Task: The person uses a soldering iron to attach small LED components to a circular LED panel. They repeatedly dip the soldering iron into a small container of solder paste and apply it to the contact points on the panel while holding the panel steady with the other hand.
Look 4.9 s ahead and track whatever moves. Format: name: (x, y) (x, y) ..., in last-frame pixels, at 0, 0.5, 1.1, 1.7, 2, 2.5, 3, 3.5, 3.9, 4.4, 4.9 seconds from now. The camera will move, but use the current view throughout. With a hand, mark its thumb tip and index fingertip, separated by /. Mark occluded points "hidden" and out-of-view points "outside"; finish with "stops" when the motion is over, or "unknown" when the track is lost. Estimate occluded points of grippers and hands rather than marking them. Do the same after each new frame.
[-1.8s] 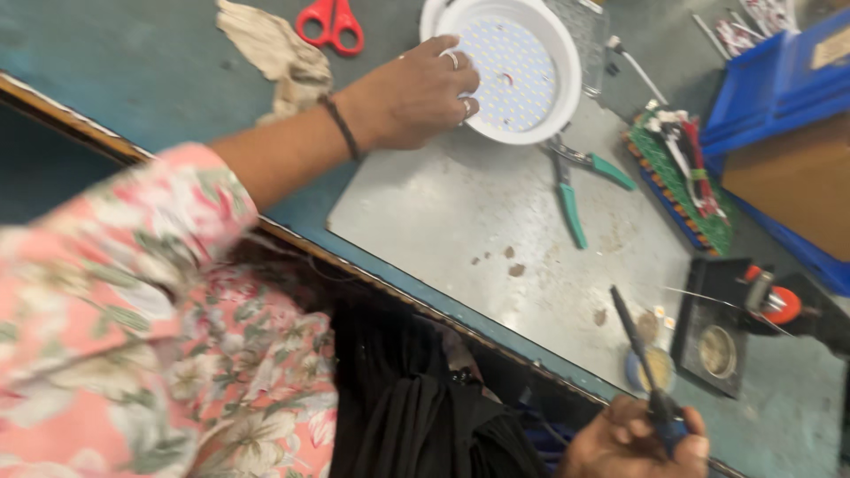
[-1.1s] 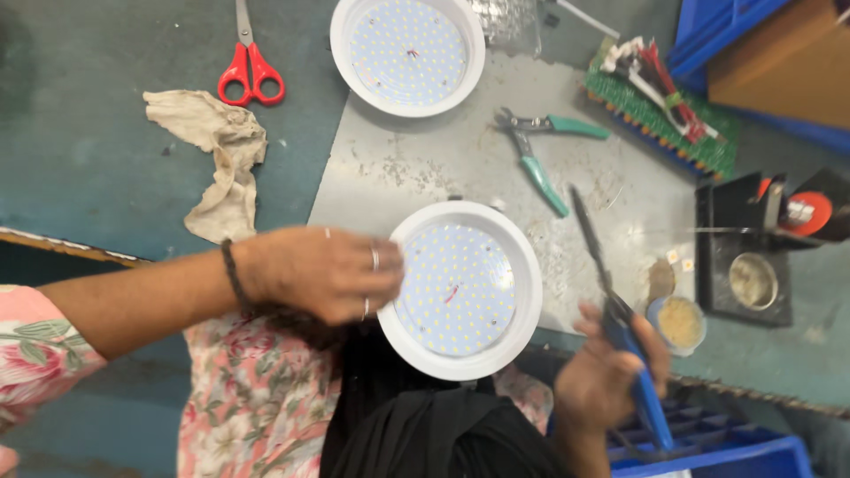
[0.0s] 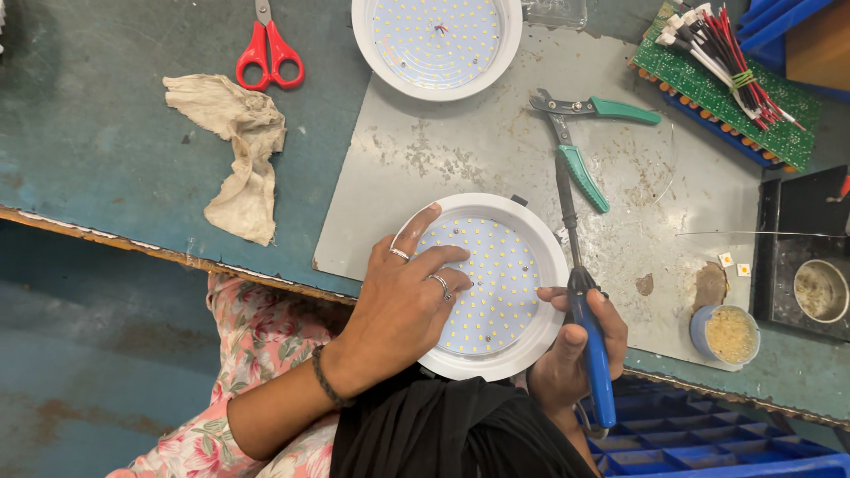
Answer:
round white LED panel: (478, 287) (478, 289) (470, 291) (472, 292) (472, 291) (467, 290) (458, 310) (467, 317) (470, 305) stops
blue-handled soldering iron: (583, 292) (581, 293) (574, 295) (577, 294) (585, 295) (783, 377) (775, 378) (787, 381) (688, 381) (583, 306) (572, 306)
small round tub of solder paste: (725, 335) (725, 335) (725, 335) (725, 335) (725, 335) (725, 335) (725, 335) (703, 335) (577, 343) (492, 322) (480, 320)
left hand: (452, 293)/(461, 286) (454, 295)/(459, 290) (460, 296)/(454, 292) (465, 309)/(473, 307) (466, 302)/(459, 298) (463, 296)/(453, 289) (452, 314)/(452, 308) (461, 315)/(450, 308) (463, 306)/(457, 299) (452, 308)/(453, 295) (454, 312)/(456, 293)
right hand: (571, 337)/(594, 294) (573, 338)/(596, 294) (566, 339)/(588, 295) (569, 338)/(592, 293) (579, 343)/(603, 299) (755, 424)/(816, 402) (701, 363)/(754, 372) (679, 334)/(788, 358) (570, 369)/(675, 368) (500, 357)/(552, 327) (491, 358)/(542, 325)

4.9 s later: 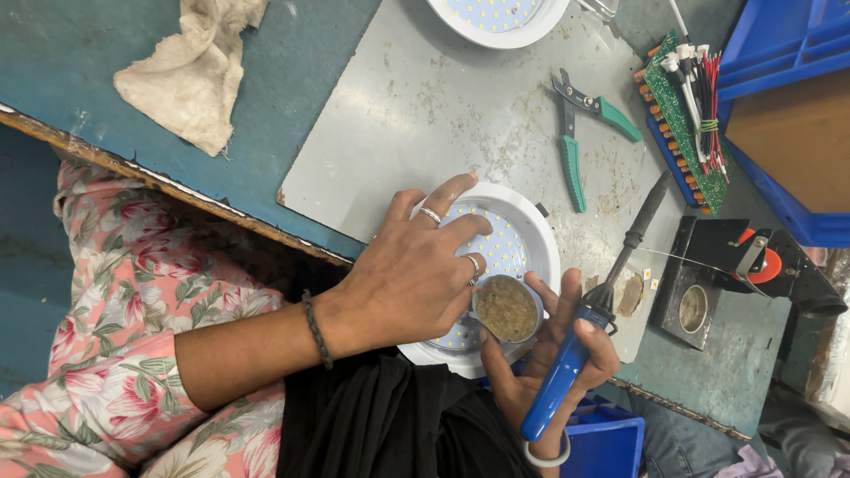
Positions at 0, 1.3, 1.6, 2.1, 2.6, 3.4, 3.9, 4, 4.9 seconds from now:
round white LED panel: (478, 279) (476, 279) (474, 280) (453, 275) (465, 282) stops
blue-handled soldering iron: (595, 312) (712, 387) (701, 388) (680, 399) (638, 392) (594, 380) (584, 375) (588, 378) (590, 360)
small round tub of solder paste: (506, 308) (642, 339) (632, 338) (616, 336) stops
left hand: (465, 287)/(469, 267) (467, 278)/(463, 262) (464, 280)/(462, 262) (452, 274)/(442, 266) (460, 277)/(451, 261) (464, 278)/(460, 262) (459, 278)/(458, 260) stops
right hand: (478, 337)/(573, 329) (617, 345)/(698, 380) (607, 342)/(684, 377) (635, 379)/(682, 388) (666, 461)/(660, 398) (611, 369)/(608, 370) (608, 369)/(591, 364) (613, 370)/(599, 372) (618, 355)/(599, 349)

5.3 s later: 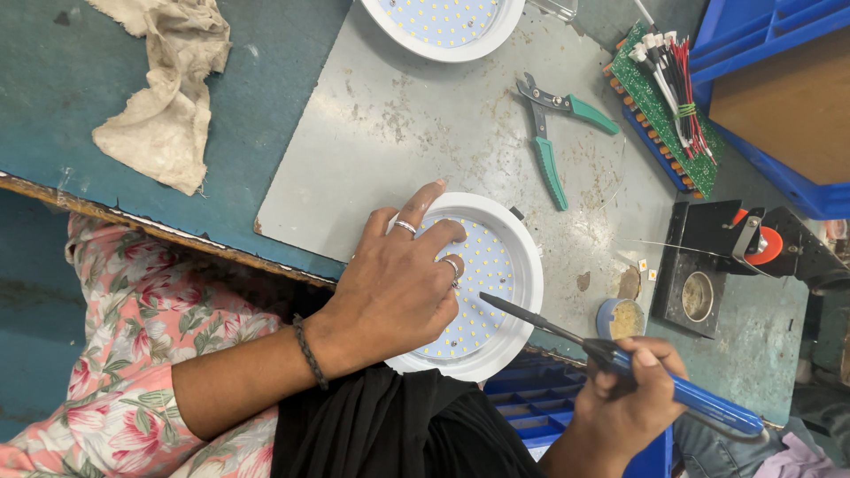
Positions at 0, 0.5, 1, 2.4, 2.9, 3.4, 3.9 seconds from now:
round white LED panel: (458, 287) (454, 288) (449, 302) (446, 296) (453, 283) (469, 278) (463, 283)
blue-handled soldering iron: (614, 358) (637, 398) (647, 392) (597, 317) (591, 299) (600, 306) (638, 341)
left hand: (444, 291)/(445, 273) (444, 293)/(445, 272) (380, 388)/(382, 351) (445, 295)/(446, 274) (447, 286)/(435, 279) (454, 282)/(464, 277) (461, 286)/(449, 283)
right hand: (651, 360)/(630, 355) (681, 415)/(653, 407) (688, 418)/(662, 405) (629, 354)/(617, 317) (621, 331)/(610, 293) (629, 342)/(616, 305) (656, 395)/(651, 344)

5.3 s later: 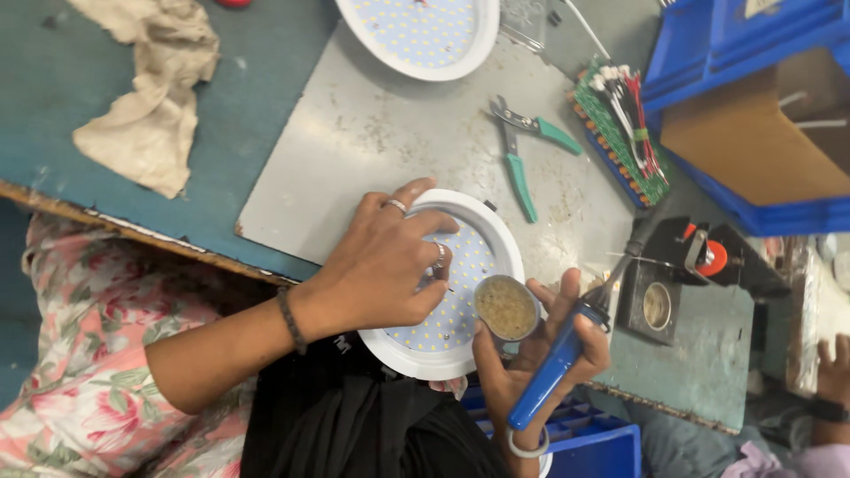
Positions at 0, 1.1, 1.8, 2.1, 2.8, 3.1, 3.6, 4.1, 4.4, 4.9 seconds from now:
blue-handled soldering iron: (588, 316) (557, 305) (662, 369) (670, 367) (587, 371) (557, 367) (556, 365) (549, 363) (563, 368) (563, 368)
small round tub of solder paste: (506, 307) (483, 305) (595, 333) (594, 325) stops
left hand: (436, 282)/(434, 269) (430, 279)/(435, 264) (427, 274)/(428, 260) (430, 277)/(427, 264) (420, 281)/(425, 271) stops
right hand: (476, 330)/(571, 321) (453, 333)/(534, 315) (574, 342)/(655, 365) (591, 342)/(663, 361) (623, 391)/(619, 378) (576, 368)/(579, 371) (578, 368)/(578, 366) (581, 363)/(572, 359) (594, 372)/(586, 369) (590, 375)/(586, 366)

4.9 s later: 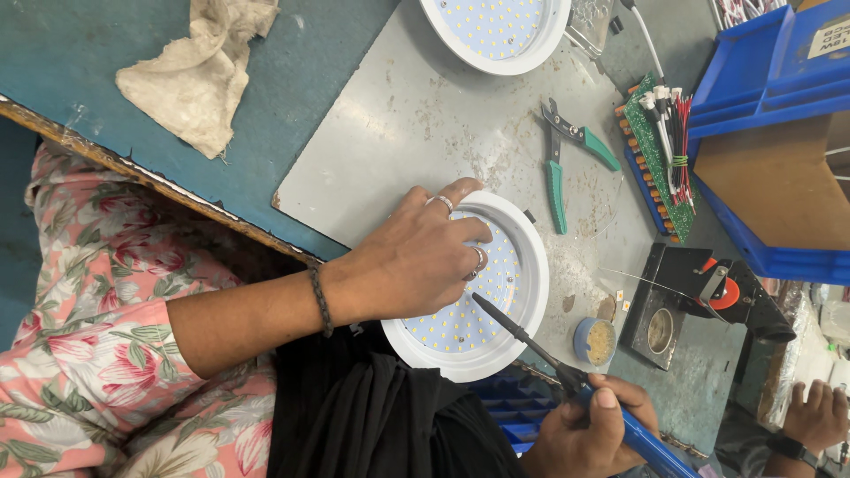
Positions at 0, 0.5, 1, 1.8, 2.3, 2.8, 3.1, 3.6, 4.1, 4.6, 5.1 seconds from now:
round white LED panel: (465, 285) (467, 287) (465, 288) (487, 309) (485, 48) hidden hidden hidden hidden hidden hidden
round white LED panel: (495, 15) (495, 15) (495, 15) (495, 15) (495, 15) (495, 15) outside (480, 273) (463, 289) stops
blue-handled soldering iron: (579, 386) (570, 381) (574, 389) (633, 357) (634, 353) (603, 337) (604, 350) (601, 370) (558, 327) stops
left hand: (456, 277)/(465, 265) (461, 275)/(465, 266) (460, 275)/(467, 266) (490, 277)/(511, 248) outside unknown
right hand: (602, 397)/(607, 390) (593, 381)/(598, 380) (599, 391)/(607, 397) (621, 396)/(638, 372) (598, 370)/(616, 353) (580, 369)/(597, 356) (578, 374)/(596, 361) (571, 389)/(599, 374) (511, 333)/(558, 332) stops

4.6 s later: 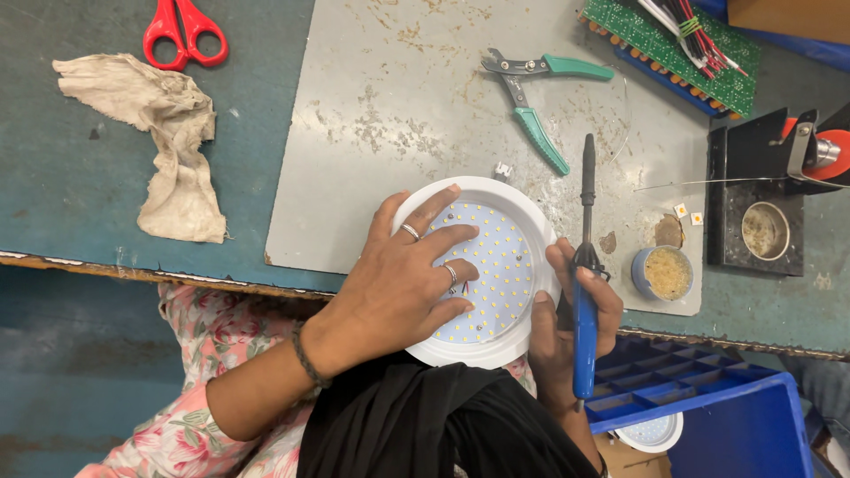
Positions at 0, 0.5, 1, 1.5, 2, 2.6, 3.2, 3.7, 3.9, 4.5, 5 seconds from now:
blue-handled soldering iron: (586, 270) (589, 273) (591, 273) (588, 272) (580, 278) (733, 305) (633, 293) (593, 282) (593, 281) (590, 281) (722, 324)
small round tub of solder paste: (661, 274) (661, 274) (661, 274) (661, 274) (661, 274) (675, 280) (541, 301) (509, 296) (507, 297) (502, 297) (622, 300)
left hand: (468, 310)/(467, 284) (467, 266)/(457, 262) (465, 294)/(457, 284) (458, 274)/(468, 273) (466, 291)/(461, 285) (465, 295)/(463, 283) (456, 284)/(449, 283) (452, 289)/(446, 276) (452, 289)/(449, 274) (450, 288)/(446, 275) (446, 281)/(444, 274)
right hand: (542, 295)/(580, 273) (546, 297)/(582, 277) (547, 298)/(584, 277) (547, 297)/(583, 276) (541, 299)/(577, 282) (639, 285)/(738, 286) (526, 334)/(616, 306) (504, 332)/(573, 300) (502, 332)/(574, 298) (500, 335)/(575, 297) (609, 331)/(717, 329)

